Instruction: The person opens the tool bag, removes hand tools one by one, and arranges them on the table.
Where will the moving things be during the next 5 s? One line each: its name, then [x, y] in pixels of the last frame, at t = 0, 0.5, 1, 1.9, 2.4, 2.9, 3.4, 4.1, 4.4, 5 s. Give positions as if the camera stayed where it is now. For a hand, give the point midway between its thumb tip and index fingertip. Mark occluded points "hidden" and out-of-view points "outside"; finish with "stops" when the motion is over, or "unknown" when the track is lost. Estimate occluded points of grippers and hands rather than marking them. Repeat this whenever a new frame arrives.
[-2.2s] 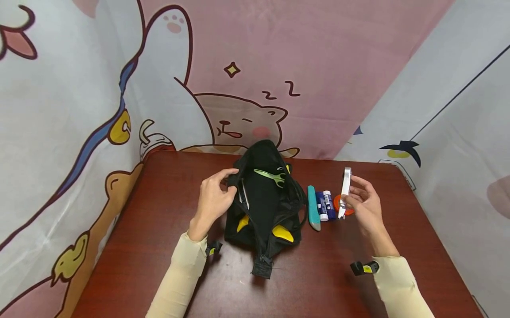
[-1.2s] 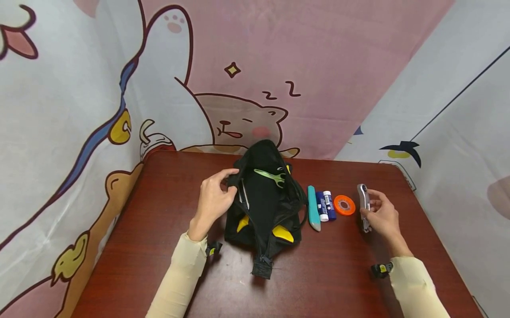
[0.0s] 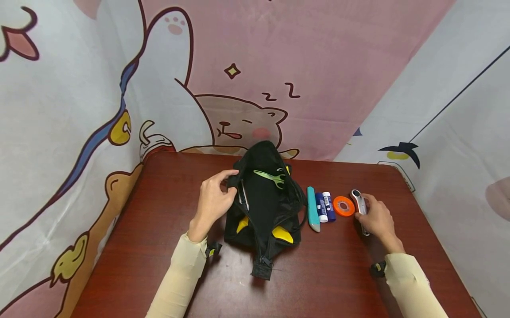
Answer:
right hand: [366, 206] [367, 195] [359, 180] [300, 165] [269, 160] [258, 164] [252, 177] [249, 186] [247, 188] [250, 190]

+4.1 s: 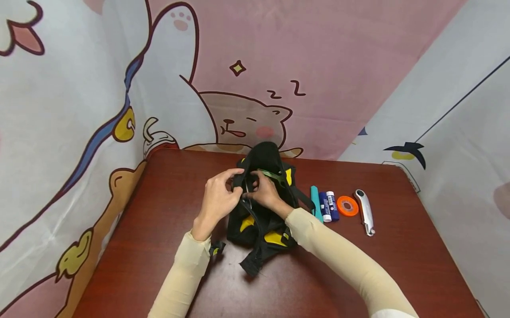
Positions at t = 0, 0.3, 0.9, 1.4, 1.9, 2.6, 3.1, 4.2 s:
silver and black utility knife: [248, 194] [248, 194] [250, 195] [251, 196] [254, 194] [260, 194] [268, 188] [297, 169]
right hand: [252, 184] [251, 187] [253, 188] [252, 190] [256, 192] [263, 192] [272, 187] [303, 167]

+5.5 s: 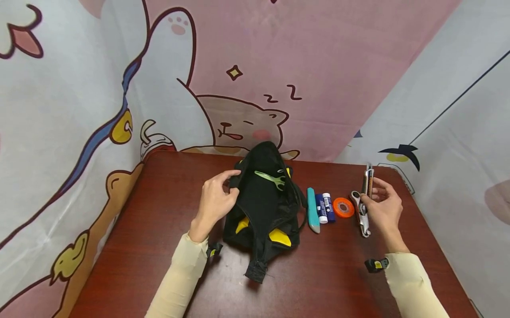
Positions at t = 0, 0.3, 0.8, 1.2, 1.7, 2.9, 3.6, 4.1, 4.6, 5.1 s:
silver and black utility knife: [367, 188] [378, 194] [379, 204] [375, 210] [373, 212] stops
right hand: [375, 187] [385, 194] [388, 205] [384, 210] [383, 212] [364, 181] [316, 165] [282, 158] [263, 164] [257, 174]

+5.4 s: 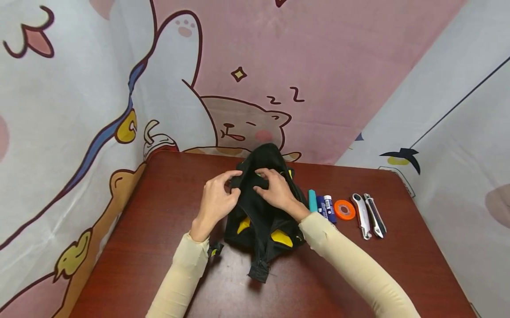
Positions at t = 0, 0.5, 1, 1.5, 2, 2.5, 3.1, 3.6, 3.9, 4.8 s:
light green scissors: [263, 176] [263, 176] [264, 176] [264, 177] [266, 182] [264, 186] [260, 195] [260, 194] [260, 191] [264, 185]
right hand: [260, 180] [263, 182] [265, 183] [263, 186] [267, 183] [267, 188] [265, 192] [264, 192] [263, 189] [267, 184]

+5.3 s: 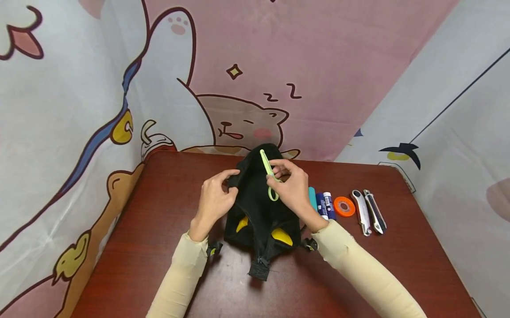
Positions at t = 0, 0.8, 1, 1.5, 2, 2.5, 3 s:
light green scissors: [269, 174] [323, 157] [337, 158] [371, 167] [403, 181] [400, 194] [389, 208]
right hand: [274, 171] [328, 151] [344, 152] [380, 161] [413, 179] [407, 192] [398, 205]

